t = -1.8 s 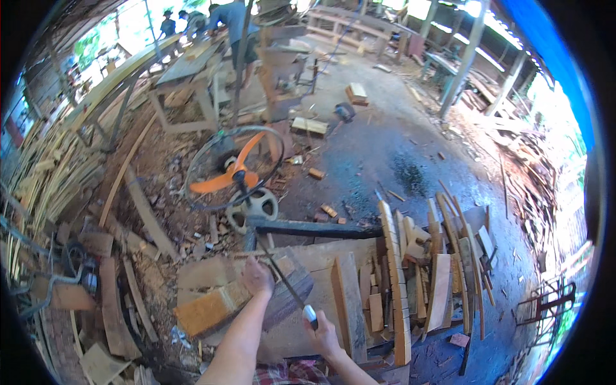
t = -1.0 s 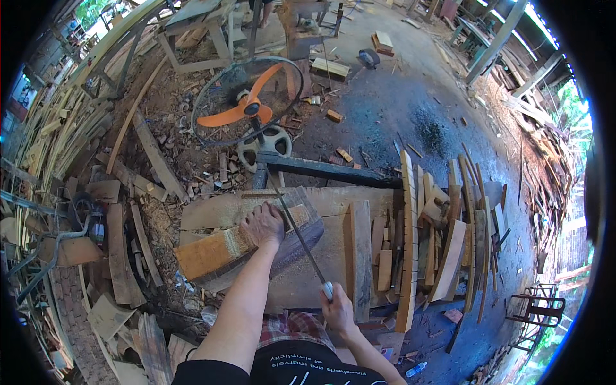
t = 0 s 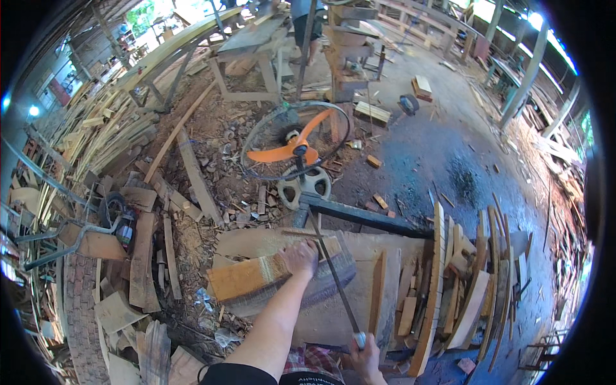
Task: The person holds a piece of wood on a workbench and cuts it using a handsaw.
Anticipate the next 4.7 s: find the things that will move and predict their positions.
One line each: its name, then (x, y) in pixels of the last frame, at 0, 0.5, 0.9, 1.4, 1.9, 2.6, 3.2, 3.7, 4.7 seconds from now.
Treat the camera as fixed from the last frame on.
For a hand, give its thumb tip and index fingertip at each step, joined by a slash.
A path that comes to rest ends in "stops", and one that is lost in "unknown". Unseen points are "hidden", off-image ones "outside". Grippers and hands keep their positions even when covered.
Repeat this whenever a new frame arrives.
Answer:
handsaw with pale handle: (338, 284) (333, 271) (325, 249) (328, 255) (333, 269) (327, 248) (327, 244) (325, 243) (333, 256)
right hand: (350, 336)/(357, 335) (349, 325)/(358, 323) (342, 307)/(352, 306) (346, 311)/(355, 311) (350, 324)/(359, 325) (347, 310)/(356, 312) (347, 301)/(353, 300) (349, 301)/(355, 302) (353, 313)/(359, 311)

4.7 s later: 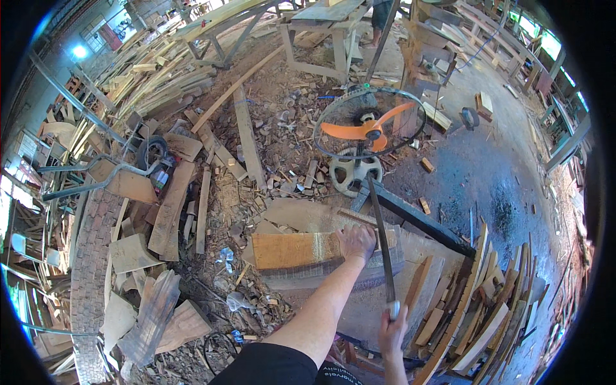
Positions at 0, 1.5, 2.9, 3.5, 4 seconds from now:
handsaw with pale handle: (385, 250) (383, 249) (381, 229) (380, 245) (382, 248)
right hand: (388, 312)/(393, 312) (387, 312)/(393, 315) (385, 288)/(391, 291) (383, 306)/(389, 310) (385, 312)/(391, 315)

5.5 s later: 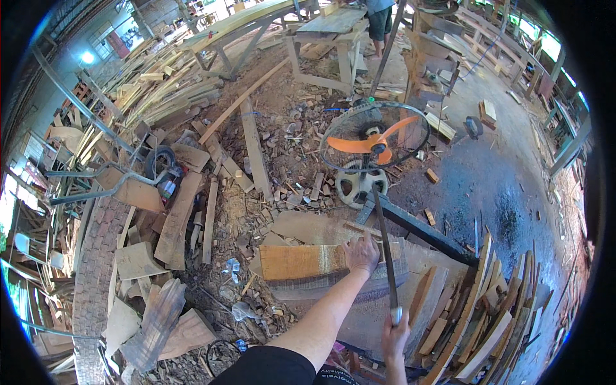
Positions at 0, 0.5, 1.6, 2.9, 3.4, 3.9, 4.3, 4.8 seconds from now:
handsaw with pale handle: (387, 252) (388, 260) (389, 278) (387, 244) (385, 239) stops
right hand: (390, 317)/(395, 318) (390, 320)/(395, 322) (387, 339)/(394, 341) (388, 303)/(395, 305) stops

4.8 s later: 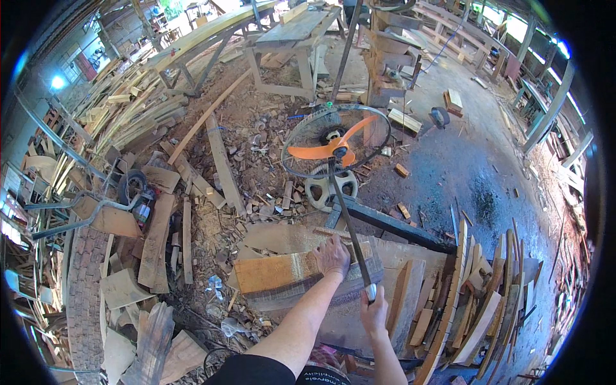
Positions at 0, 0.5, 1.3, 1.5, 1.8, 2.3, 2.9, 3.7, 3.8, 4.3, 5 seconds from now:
handsaw with pale handle: (353, 239) (355, 236) (399, 303) (390, 305) (378, 310) (381, 331) (371, 302) (394, 302) (400, 312) (389, 314) (370, 283)
thick orange-brown wood block: (303, 267) (305, 265) (307, 270) (303, 271) (307, 269) (305, 268) (301, 272) (317, 271) (318, 272) (322, 265) (330, 268)
left hand: (341, 244)/(336, 240) (343, 245)/(339, 240) (357, 260)/(349, 243) (352, 261)/(345, 244) (311, 277)/(302, 253) (302, 284)/(288, 259) (305, 286)/(297, 253) (325, 280)/(307, 248) (313, 272)/(297, 250) (301, 248)/(292, 245) (297, 234)/(283, 218)
right hand: (365, 298)/(373, 299) (367, 294)/(374, 296) (388, 367)/(392, 367) (385, 367)/(389, 366) (381, 369)/(385, 372) outside (365, 366)/(369, 370) (390, 369)/(394, 372) (392, 375)/(396, 377) (385, 377)/(389, 377) (374, 348)/(376, 349)

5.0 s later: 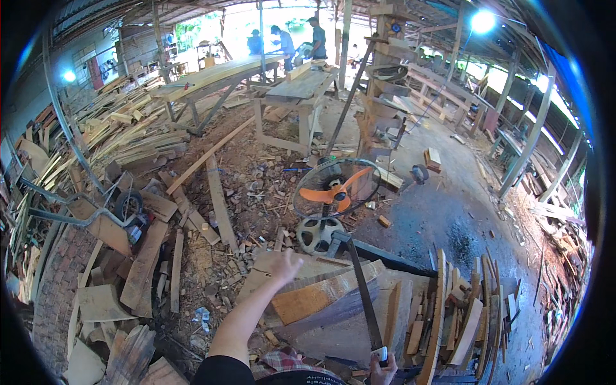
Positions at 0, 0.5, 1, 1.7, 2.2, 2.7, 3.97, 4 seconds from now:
handsaw with pale handle: (366, 298) (346, 289) (355, 289) (351, 289) (351, 290) (348, 288) stops
left hand: (299, 261)/(286, 249) (317, 321)/(315, 287) (315, 310)/(316, 277) (325, 304)/(316, 275) (325, 302)/(317, 275) (325, 303)/(317, 276) (319, 284)/(309, 276) (319, 284)/(309, 276)
right hand: (375, 355)/(377, 356) (362, 343)/(366, 344) (367, 344)/(371, 344) (363, 342)/(366, 345) (363, 342)/(367, 344) (359, 343)/(363, 344) (355, 345)/(364, 337) (355, 345)/(364, 337)

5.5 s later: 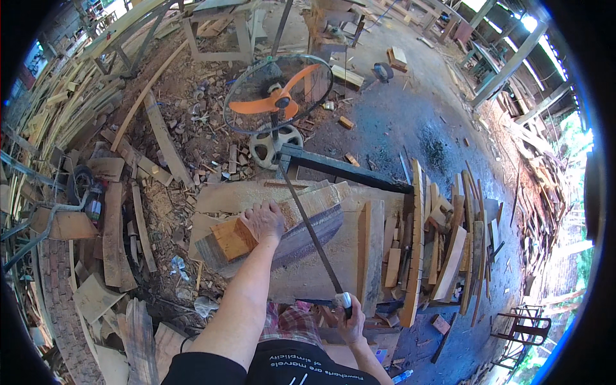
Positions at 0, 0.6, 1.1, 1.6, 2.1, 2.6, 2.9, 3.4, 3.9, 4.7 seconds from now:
handsaw with pale handle: (316, 241) (315, 233) (314, 233) (311, 229) (316, 238) (321, 239) (304, 216) (306, 220) (301, 215) (312, 218)
right hand: (337, 305)/(347, 292) (336, 294)/(345, 287) (337, 295)/(341, 291) (333, 291)/(340, 289) (342, 303)/(349, 299) (346, 306)/(353, 302) (330, 279)/(337, 279) (329, 276)/(334, 273) (323, 272)/(330, 269) (336, 286)/(342, 282)

